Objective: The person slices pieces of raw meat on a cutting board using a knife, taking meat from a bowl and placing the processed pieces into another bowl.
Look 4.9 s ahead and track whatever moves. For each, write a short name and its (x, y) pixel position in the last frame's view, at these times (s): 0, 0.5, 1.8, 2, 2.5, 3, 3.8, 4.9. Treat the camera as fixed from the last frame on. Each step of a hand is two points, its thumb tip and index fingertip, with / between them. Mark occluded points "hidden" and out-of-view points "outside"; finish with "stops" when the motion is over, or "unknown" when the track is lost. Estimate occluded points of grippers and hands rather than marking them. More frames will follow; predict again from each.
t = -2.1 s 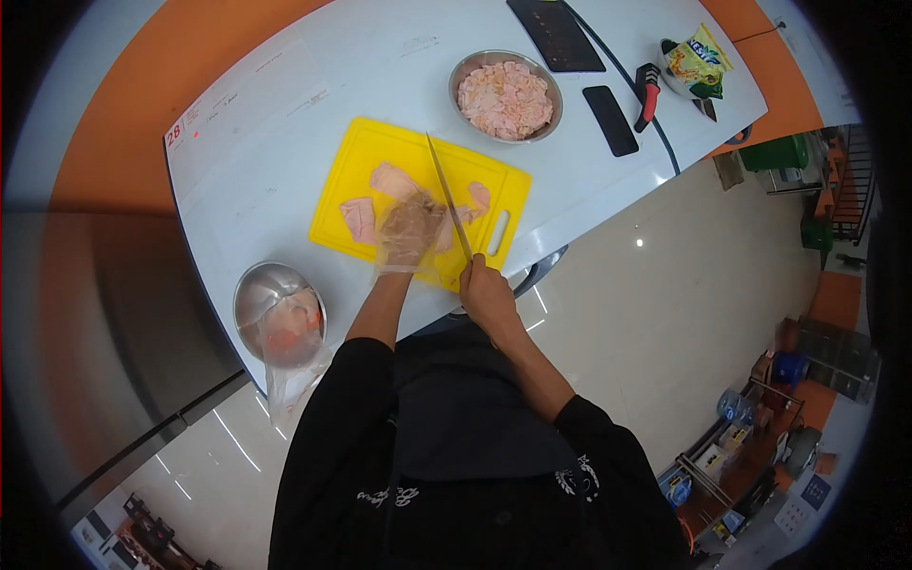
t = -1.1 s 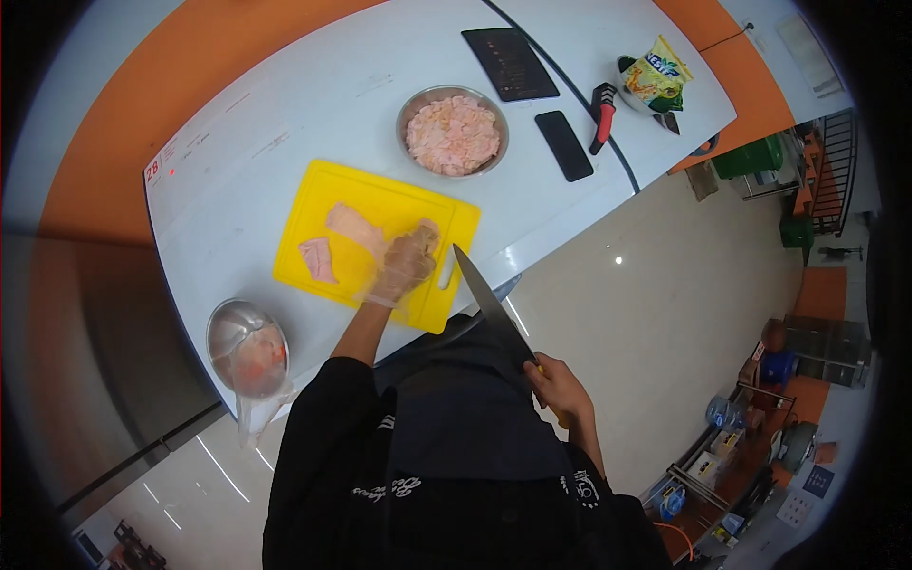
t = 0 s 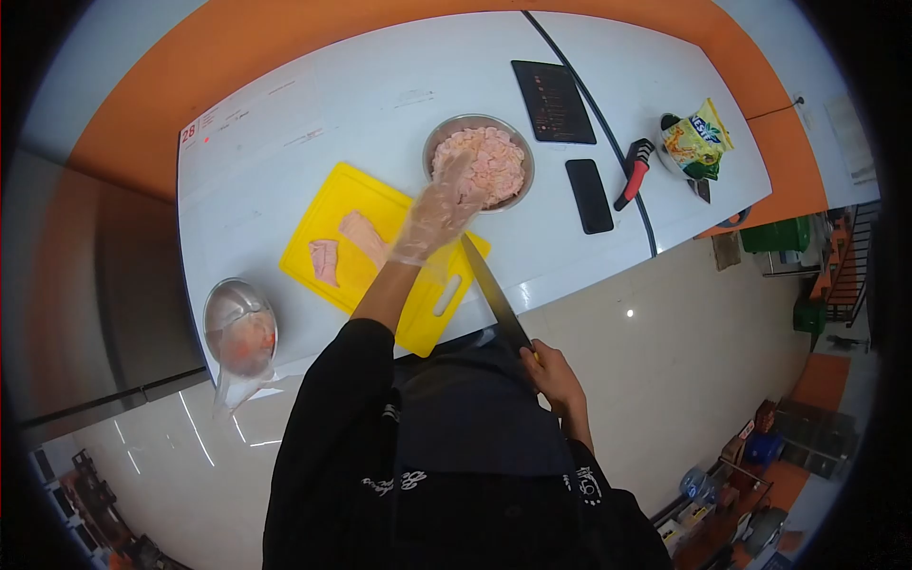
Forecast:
long kitchen knife: (499, 302) (477, 294) (469, 266) (447, 267) (436, 251) (447, 257) (459, 271) (438, 264)
long strip of raw meat: (365, 237) (382, 264) (381, 256) (377, 259) (400, 242) (401, 241) (400, 238) (385, 240)
left hand: (474, 191)/(461, 157) (360, 227)/(349, 226) (354, 287)/(341, 284) (367, 282)/(355, 261) (390, 236)/(384, 237) (396, 248)/(389, 242) (392, 239)/(391, 234) (368, 234)/(363, 226)
right hand: (522, 350)/(528, 362) (506, 344)/(515, 356) (489, 311)/(497, 313) (473, 307)/(481, 308) (460, 289)/(468, 291) (472, 298)/(481, 301) (481, 314)/(487, 312) (457, 299)/(466, 301)

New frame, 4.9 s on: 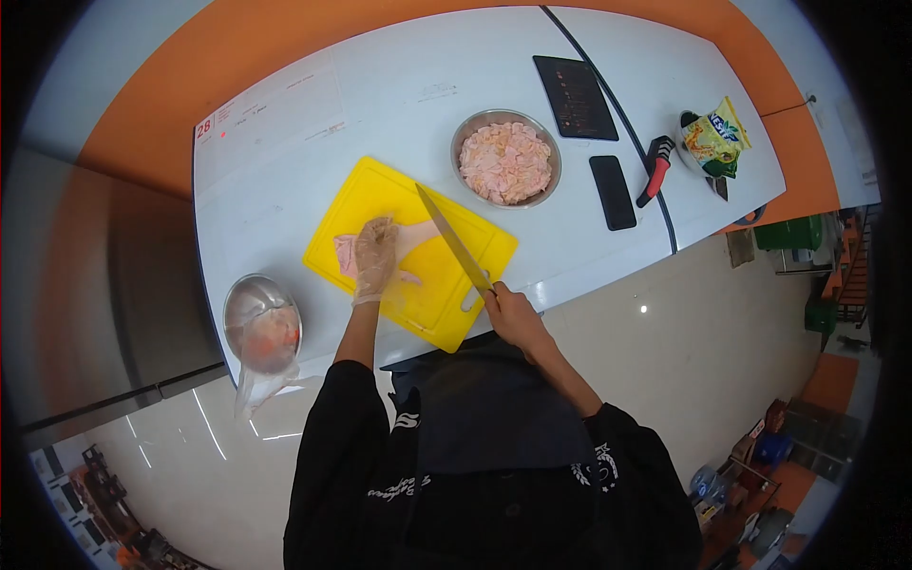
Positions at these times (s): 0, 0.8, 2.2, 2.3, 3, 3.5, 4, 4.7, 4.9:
long kitchen knife: (466, 259) (419, 229) (423, 275) (437, 293) (425, 285) (443, 276) (454, 254) (449, 270) (452, 272)
long strip of raw meat: (412, 235) (415, 242) (409, 255) (411, 255) (398, 265) (394, 265) (386, 267) (404, 261) (399, 265)
left hand: (394, 229)/(388, 221) (401, 247)/(395, 243) (387, 252)/(382, 256) (387, 252)/(383, 257) (381, 294)/(374, 290) (367, 275)/(364, 269) (366, 276)/(358, 267) (384, 251)/(377, 246) (375, 263)/(370, 255)
right hand: (486, 295)/(494, 296) (446, 271)/(456, 270) (449, 319)/(460, 319) (462, 338)/(474, 338) (452, 314)/(463, 311) (473, 307)/(482, 308) (480, 283)/(487, 283) (479, 302)/(488, 304) (480, 306)/(488, 306)

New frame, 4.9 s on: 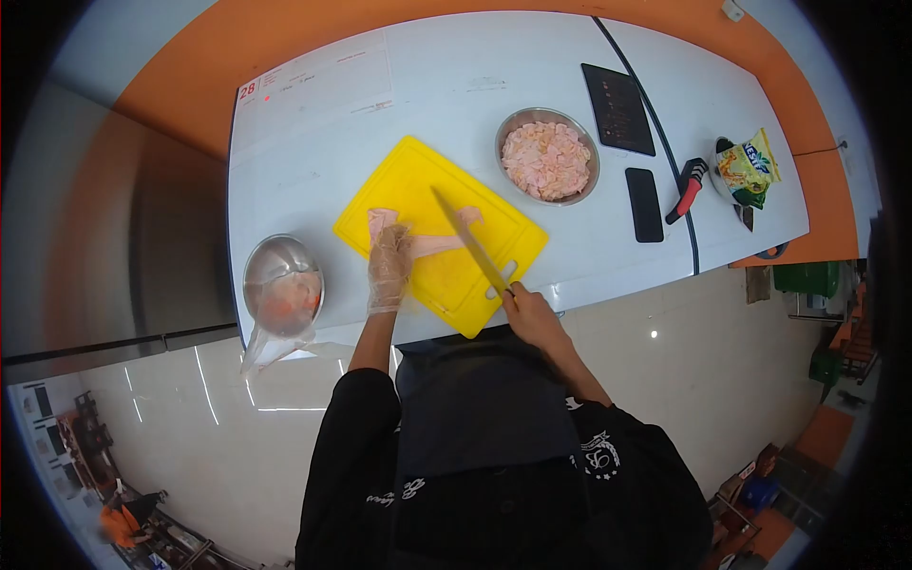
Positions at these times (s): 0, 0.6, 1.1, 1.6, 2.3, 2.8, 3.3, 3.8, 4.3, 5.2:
long kitchen knife: (482, 258) (448, 237) (472, 293) (427, 246) (426, 269) (412, 263) (424, 292) (462, 265) (458, 255) (471, 253)
long strip of raw meat: (430, 245) (445, 244) (420, 249) (417, 251) (413, 250) (414, 252) (417, 253) (413, 266) (424, 249) (401, 252)
left hand: (407, 240)/(403, 231) (429, 244)/(426, 238) (405, 254)/(403, 245) (403, 244)/(401, 239) (392, 248)/(389, 236) (392, 246)/(387, 247) (395, 252)/(390, 247) (419, 257)/(410, 251) (417, 249)/(410, 249) (408, 267)/(408, 249)
right hand: (505, 295)/(512, 297) (467, 286)/(474, 284) (485, 343)/(495, 345) (435, 296)/(445, 296) (429, 310)/(439, 316) (419, 317)/(428, 321) (432, 342)/(444, 346) (478, 305)/(487, 307) (482, 293)/(491, 296) (484, 292)/(492, 294)

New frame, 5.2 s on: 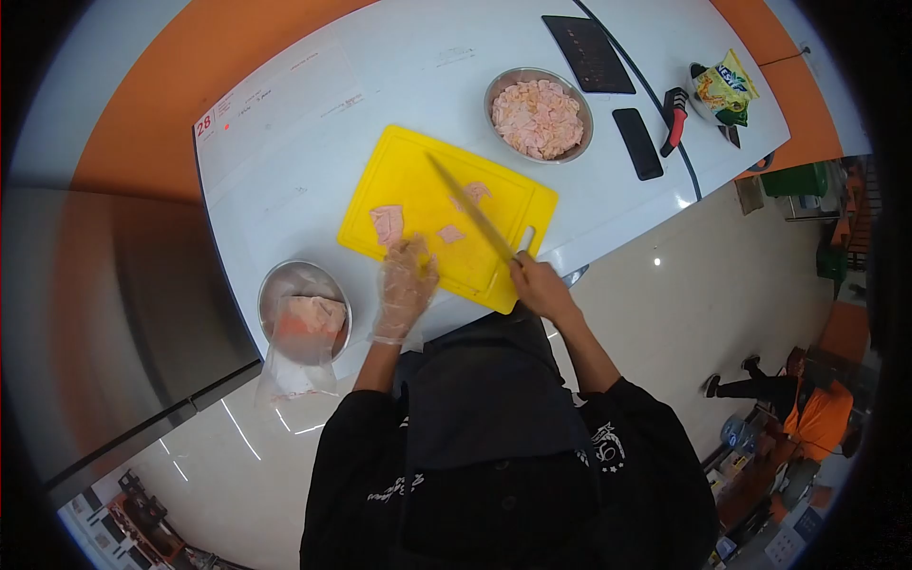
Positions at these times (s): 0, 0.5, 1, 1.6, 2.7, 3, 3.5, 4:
long kitchen knife: (487, 229) (482, 268) (535, 231) (549, 219) (547, 206) (534, 185) (519, 202) (457, 192)
wide piece of raw meat: (388, 224) (388, 224) (388, 224) hidden (434, 177) (478, 185) (455, 218) (461, 211)
handful of cut meat pieces: (470, 197) (442, 255) (478, 244) hidden hidden hidden hidden hidden
left hand: (429, 259)/(424, 241) (446, 255)/(427, 231) (492, 238)/(485, 238) (423, 174)/(410, 167) (420, 167)/(408, 160) (459, 174)/(441, 162) (427, 220)/(411, 205) (446, 209)/(441, 206)
right hand: (511, 265)/(518, 265) (517, 295)/(522, 293) (568, 268)/(574, 271) (592, 251)/(595, 252) (587, 235)/(591, 241) (570, 220)/(571, 224) (551, 227)/(555, 230) (492, 226)/(499, 225)

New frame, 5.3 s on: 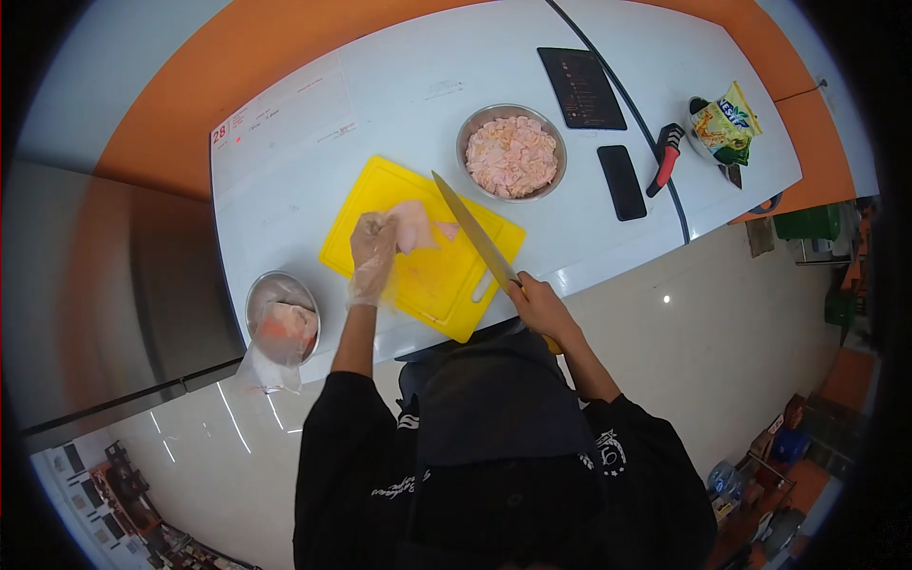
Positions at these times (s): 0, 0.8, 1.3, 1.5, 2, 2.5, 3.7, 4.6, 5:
long kitchen knife: (484, 247) (453, 264) (449, 249) (405, 246) (370, 246) (480, 252) (404, 247) (436, 249) (497, 254)
wide piece of raw meat: (409, 225) (401, 246) (387, 248) (387, 248) (386, 246) (387, 247) (395, 238) stops
short slice of raw meat: hidden hidden hidden hidden hidden hidden hidden (381, 282) (434, 270)
left hand: (392, 222)/(386, 220) (390, 237)/(385, 230) (348, 237)/(344, 229) (372, 268)/(367, 265) (367, 263)/(363, 267) (365, 259)/(357, 260) (385, 265)/(373, 271) (381, 276)/(373, 269) (422, 281)/(413, 276)
right hand: (509, 285)/(516, 290) (474, 296)/(484, 295) (483, 274)/(495, 274) (439, 259)/(451, 255) (405, 252)/(412, 245) (527, 259)/(533, 254) (438, 252)/(445, 249) (474, 257)/(479, 256) (532, 284)/(535, 285)

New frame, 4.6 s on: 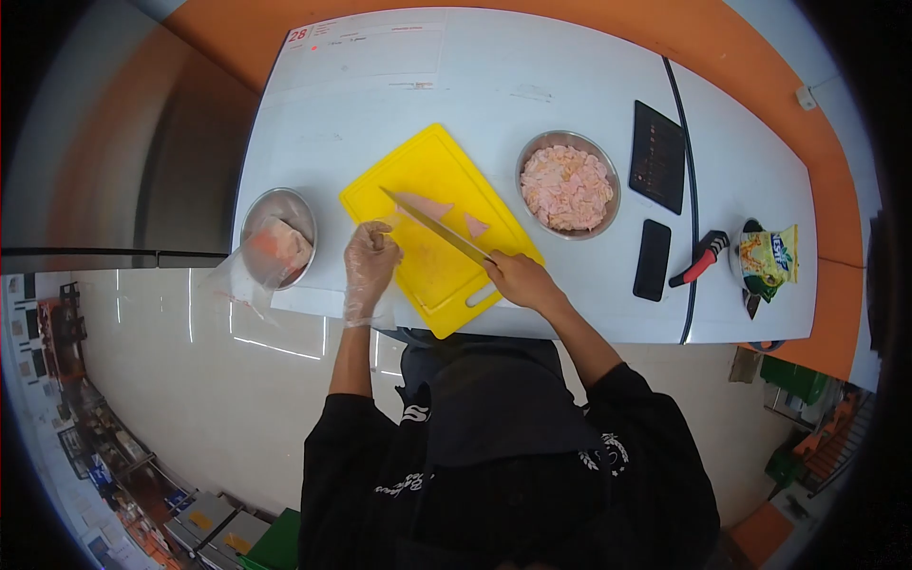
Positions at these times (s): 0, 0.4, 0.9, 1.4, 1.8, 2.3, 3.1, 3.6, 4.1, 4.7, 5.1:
long kitchen knife: (456, 241) (511, 273) (473, 275) (462, 300) (456, 289) (478, 341) (443, 314) (435, 292) (457, 349) (471, 307) (470, 304)
short slice of raw meat: (390, 248) (445, 259) (444, 262) (446, 259) (447, 257) (442, 260) (440, 262) (440, 260) (436, 262) (440, 263) (450, 257)
left hand: (392, 242)/(388, 232) (429, 264)/(423, 255) (428, 266)/(424, 257) (431, 254)/(425, 255) (430, 256)/(424, 256) (413, 251)/(411, 246) (415, 268)/(404, 264) (417, 270)/(405, 265) (418, 271)/(411, 262) (415, 270)/(415, 263) (445, 260)/(436, 254)
right hand: (489, 266)/(494, 266) (530, 316)/(532, 318) (496, 337)/(497, 295) (484, 367)/(482, 325) (477, 359)/(475, 316) (494, 400)/(496, 362) (462, 385)/(462, 344) (449, 352)/(448, 312) (475, 406)/(480, 371) (484, 364)/(488, 329) (484, 365)/(489, 331)

